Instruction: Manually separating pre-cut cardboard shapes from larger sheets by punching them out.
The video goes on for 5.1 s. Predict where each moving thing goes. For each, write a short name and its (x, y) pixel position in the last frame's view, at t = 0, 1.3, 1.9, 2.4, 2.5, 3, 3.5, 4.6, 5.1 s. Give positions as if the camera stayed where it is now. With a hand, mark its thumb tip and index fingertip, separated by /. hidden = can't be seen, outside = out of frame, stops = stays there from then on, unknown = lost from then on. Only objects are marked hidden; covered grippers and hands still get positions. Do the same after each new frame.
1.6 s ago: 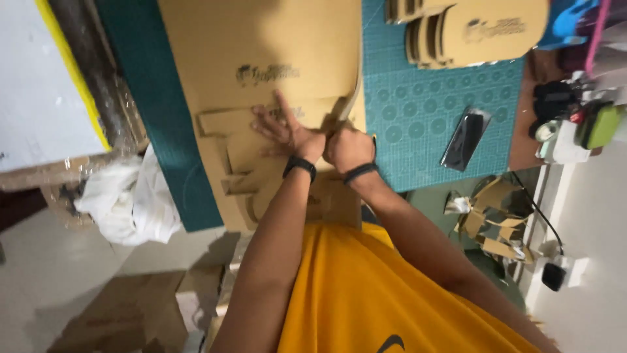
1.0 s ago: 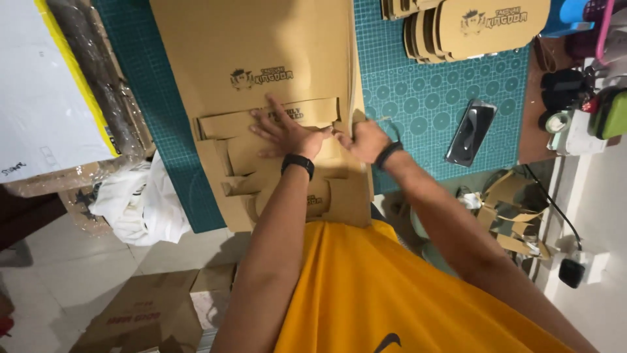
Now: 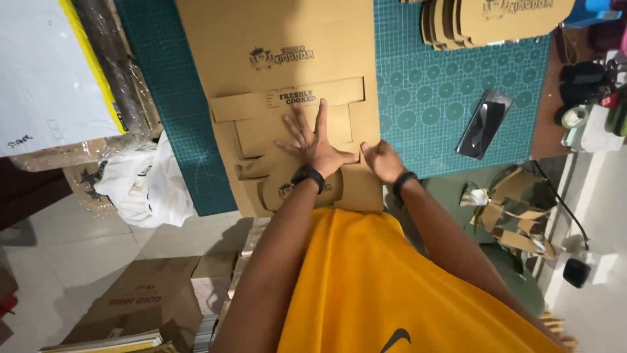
stack of pre-cut brown cardboard sheets: (282, 42) (280, 46) (283, 45) (283, 41) (282, 40) (293, 55) (297, 68) (375, 84) (371, 128)
bunch of printed cardboard box blanks: (294, 140) (294, 140) (294, 140) (294, 137) (291, 134) (287, 140) (290, 146) (385, 180) (580, 209)
left hand: (360, 163)/(322, 101) (354, 150)/(323, 106) (327, 231)/(330, 189) (321, 224)/(326, 213) (321, 224)/(325, 213) (327, 213)/(324, 203) (315, 195)/(300, 184) (245, 85)/(224, 86) (315, 200)/(329, 190)
right hand: (359, 146)/(365, 147) (350, 148)/(351, 151) (371, 173)/(373, 167) (347, 193)/(335, 191) (341, 194)/(334, 193) (326, 197)/(335, 198) (321, 190)/(328, 188) (432, 214)/(433, 205) (625, 247)/outside

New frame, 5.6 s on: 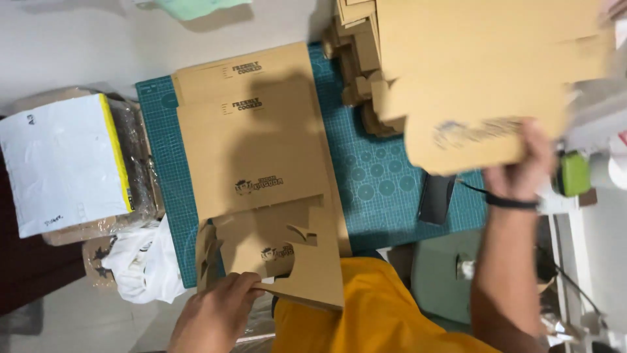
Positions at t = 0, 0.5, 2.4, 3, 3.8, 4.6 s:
stack of pre-cut brown cardboard sheets: (257, 169) (253, 173) (258, 165) (270, 167) (278, 163) (263, 169)
bunch of printed cardboard box blanks: (480, 64) (372, 119) stops
left hand: (256, 295)/(255, 282) (278, 287)/(269, 292) unknown
right hand: (521, 126)/(531, 93) (460, 105)/(464, 122) (323, 211)/(325, 204) (311, 210)/(329, 208) (336, 214)/(348, 216) (341, 218)/(350, 208)

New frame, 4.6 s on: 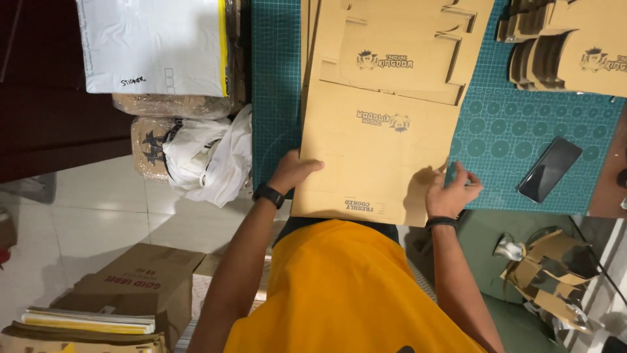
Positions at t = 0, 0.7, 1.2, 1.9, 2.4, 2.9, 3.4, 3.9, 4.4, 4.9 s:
left hand: (328, 163)/(319, 156) (318, 162)/(307, 167) (321, 169)/(315, 174) (322, 153)/(310, 157) (310, 154)/(303, 158) (325, 211)/(312, 200) (315, 207)/(309, 201) (316, 212)/(334, 217) (318, 196)/(310, 197) (318, 201)/(294, 187)
right hand: (434, 173)/(449, 165) (326, 163)/(332, 176) (327, 161)/(337, 179) (330, 177)/(339, 186) (329, 187)/(341, 186) (336, 184)/(348, 184) (344, 187)/(349, 191) (360, 201)/(371, 205) (391, 179)/(390, 181) (420, 212)/(429, 212)

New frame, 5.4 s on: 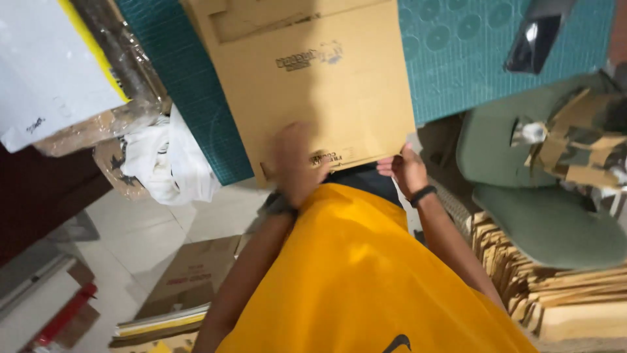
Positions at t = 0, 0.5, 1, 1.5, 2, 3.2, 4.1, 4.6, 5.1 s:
stack of pre-cut brown cardboard sheets: (302, 24) (300, 27) (299, 30) (299, 35) (296, 34) (301, 33) (304, 38) (304, 27) (302, 28)
left hand: (323, 161)/(307, 125) (377, 156)/(400, 96) (385, 153)/(390, 93) (377, 138)/(388, 88) (382, 150)/(366, 76) (381, 150)/(361, 74) (374, 111)/(356, 72) (368, 130)/(353, 65) (375, 124)/(353, 64)
right hand: (407, 145)/(389, 151) (404, 146)/(387, 164) (406, 143)/(393, 163) (388, 154)/(391, 164) (396, 116)/(407, 114) (406, 105)/(406, 124) (366, 115)/(382, 124) (396, 59)/(368, 99) (398, 65)/(391, 106)

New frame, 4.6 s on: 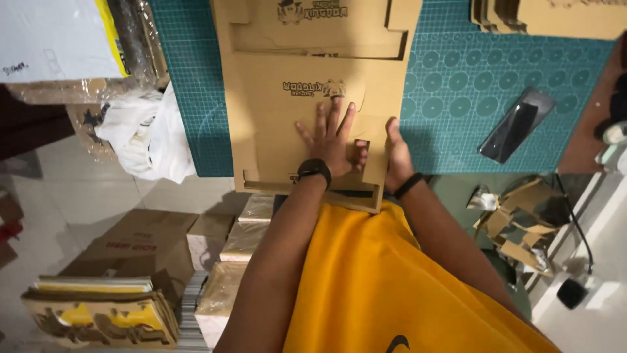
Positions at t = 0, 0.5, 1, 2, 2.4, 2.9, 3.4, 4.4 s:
left hand: (349, 165)/(352, 105) (356, 163)/(352, 105) (355, 156)/(354, 103) (354, 107)/(317, 52) (370, 127)/(341, 59) stops
right hand: (391, 116)/(357, 141) (391, 119)/(375, 153) (379, 127)/(367, 147) (377, 113)/(388, 127) (386, 115)/(388, 125) (383, 116)/(384, 124) (379, 105)/(385, 114) (371, 106)/(378, 122)

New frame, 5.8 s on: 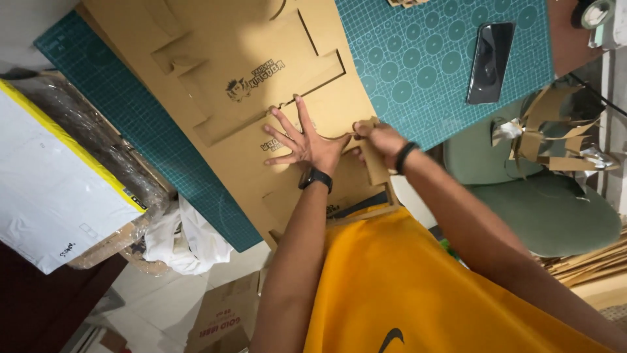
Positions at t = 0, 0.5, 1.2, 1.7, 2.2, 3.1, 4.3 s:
stack of pre-cut brown cardboard sheets: (272, 110) (267, 121) (218, 129) (277, 111) (275, 111) (276, 117) (275, 109)
left hand: (352, 127)/(297, 98) (353, 131)/(299, 99) (353, 135)/(307, 111) (243, 163)/(210, 163) (242, 167)/(220, 158) (250, 192)/(240, 190) (284, 124)/(270, 115)
right hand: (356, 127)/(359, 134) (335, 144)/(349, 156) (266, 230)/(266, 210) (360, 137)/(360, 136) (355, 130)/(360, 124) (253, 201)/(265, 197) (279, 159)/(284, 172)

